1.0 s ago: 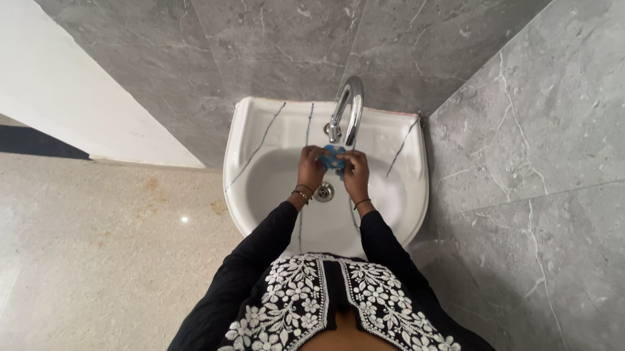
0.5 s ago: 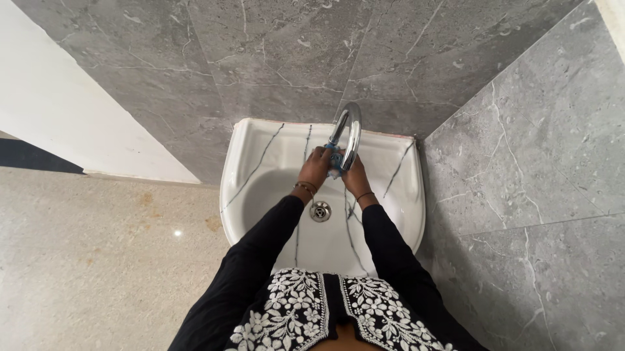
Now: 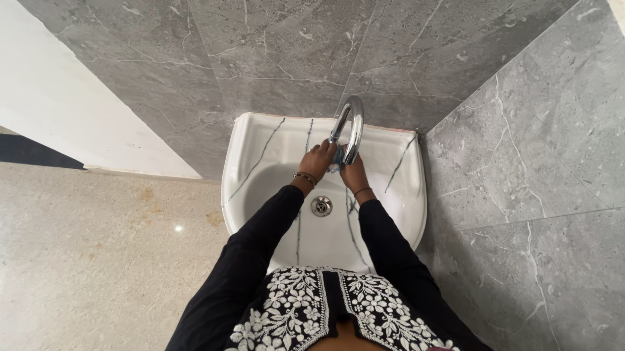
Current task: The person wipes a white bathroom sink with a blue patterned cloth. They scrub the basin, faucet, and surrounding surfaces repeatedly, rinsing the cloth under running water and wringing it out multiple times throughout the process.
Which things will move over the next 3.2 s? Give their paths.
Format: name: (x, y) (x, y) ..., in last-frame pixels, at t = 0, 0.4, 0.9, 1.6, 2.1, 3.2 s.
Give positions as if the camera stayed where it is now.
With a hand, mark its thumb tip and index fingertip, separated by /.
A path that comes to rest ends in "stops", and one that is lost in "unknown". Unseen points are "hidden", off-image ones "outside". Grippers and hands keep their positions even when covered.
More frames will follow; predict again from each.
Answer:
left hand: (329, 156)/(331, 148) (327, 147)/(331, 140) (332, 151)/(332, 146) (334, 144)/(333, 140) (331, 156)/(330, 151) (336, 156)/(329, 147)
right hand: (341, 161)/(339, 151) (337, 152)/(339, 146) (339, 154)/(340, 145) (339, 151)/(341, 142) (339, 156)/(339, 148) (342, 148)/(341, 141)

